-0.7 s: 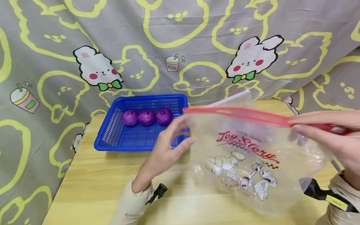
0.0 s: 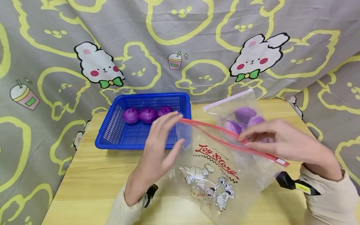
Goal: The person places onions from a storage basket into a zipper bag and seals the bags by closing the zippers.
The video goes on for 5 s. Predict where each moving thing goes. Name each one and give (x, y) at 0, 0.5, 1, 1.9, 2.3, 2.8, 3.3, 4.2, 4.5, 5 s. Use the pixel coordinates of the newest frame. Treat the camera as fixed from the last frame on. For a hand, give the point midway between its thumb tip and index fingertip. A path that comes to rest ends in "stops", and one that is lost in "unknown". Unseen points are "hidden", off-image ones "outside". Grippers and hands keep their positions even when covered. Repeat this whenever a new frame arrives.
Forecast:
red-zipper Toy Story bag: (222, 167) (227, 163) (227, 175) (220, 165) (228, 168) (219, 163) (222, 172) (206, 154) (206, 151) (207, 148)
left hand: (186, 131) (204, 172) (209, 186) (211, 191) (210, 191) (205, 182) (201, 182) (200, 160) (201, 158) (204, 164)
right hand: (245, 145) (249, 141) (252, 171) (265, 150) (253, 145) (231, 167) (236, 161) (222, 160) (217, 157) (220, 145)

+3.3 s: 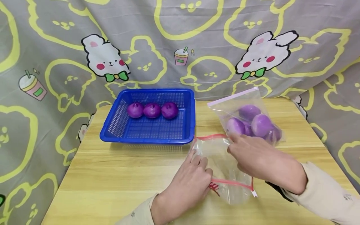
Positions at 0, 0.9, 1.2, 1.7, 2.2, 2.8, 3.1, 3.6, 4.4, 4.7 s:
red-zipper Toy Story bag: (226, 169) (211, 150) (211, 147) (213, 144) (237, 154) (232, 152) (234, 151) (234, 153) (236, 155) (238, 155)
left hand: (205, 178) (205, 156) (206, 155) (209, 160) (210, 153) (176, 128) (176, 121) (174, 115) (174, 112) (174, 112)
right hand: (241, 158) (228, 156) (223, 153) (227, 141) (252, 134) (253, 134) (253, 134) (250, 136) stops

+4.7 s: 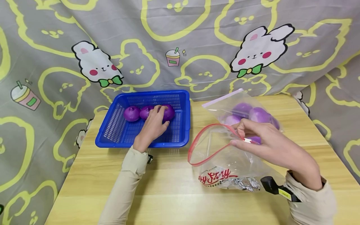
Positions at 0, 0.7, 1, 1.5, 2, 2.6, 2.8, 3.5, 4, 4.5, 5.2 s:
red-zipper Toy Story bag: (228, 159) (230, 161) (230, 161) (230, 162) (229, 162) (227, 161) (227, 160) (227, 161) (225, 162) (218, 157) (215, 154)
purple onion: (168, 112) (167, 114) (167, 114) (169, 122) (166, 123) (165, 123) (165, 122) (174, 123) (182, 127) (195, 141) (198, 143)
left hand: (168, 115) (169, 117) (168, 118) (171, 121) (169, 122) (167, 123) (167, 122) (176, 124) (182, 128) (193, 142) (196, 145)
right hand: (240, 141) (241, 143) (241, 144) (240, 144) (239, 144) (240, 144) (241, 144) (241, 145) (240, 145) (238, 145) (236, 148)

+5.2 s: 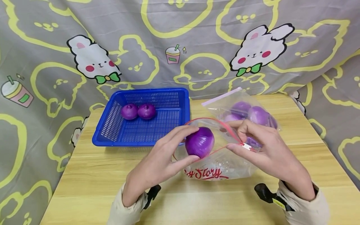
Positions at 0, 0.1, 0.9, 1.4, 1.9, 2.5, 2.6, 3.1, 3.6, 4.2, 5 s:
purple onion: (200, 142) (200, 142) (220, 148) (219, 155) (220, 157) (225, 158) (225, 159) stops
purple onion: (146, 111) (146, 111) (146, 111) (146, 111) (146, 111) (146, 111) (146, 111) (146, 111) (148, 112) (148, 113) (150, 119)
left hand: (199, 144) (200, 144) (199, 145) (187, 137) (176, 125) (159, 115) (157, 115) (152, 112) (152, 113) (150, 114) (150, 117)
right hand: (239, 146) (240, 146) (245, 144) (248, 142) (249, 142) (251, 143) (251, 143) (249, 145) (243, 146) (241, 146) (239, 144)

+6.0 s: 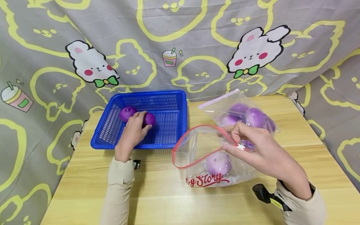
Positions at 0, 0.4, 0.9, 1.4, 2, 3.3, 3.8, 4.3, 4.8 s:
purple onion: (148, 121) (151, 121) (155, 119) (158, 117) (172, 126) (201, 156) (197, 151) stops
left hand: (148, 119) (151, 120) (155, 119) (160, 117) (173, 128) (207, 151) (197, 146) (188, 141) (182, 136)

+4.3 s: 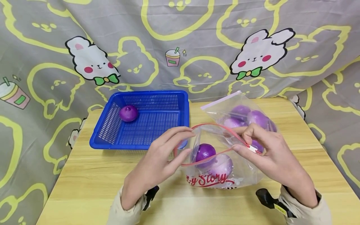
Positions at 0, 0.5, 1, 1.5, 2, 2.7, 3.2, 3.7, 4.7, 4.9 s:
purple onion: (129, 113) (129, 113) (129, 113) (129, 113) (129, 113) (129, 113) (130, 114) (130, 115) (131, 122) (131, 122)
left hand: (194, 143) (187, 138) (182, 132) (179, 125) (159, 121) (135, 117) (128, 114) (128, 115) (129, 120) (130, 119)
right hand: (245, 149) (243, 149) (242, 149) (241, 148) (238, 148) (238, 150) stops

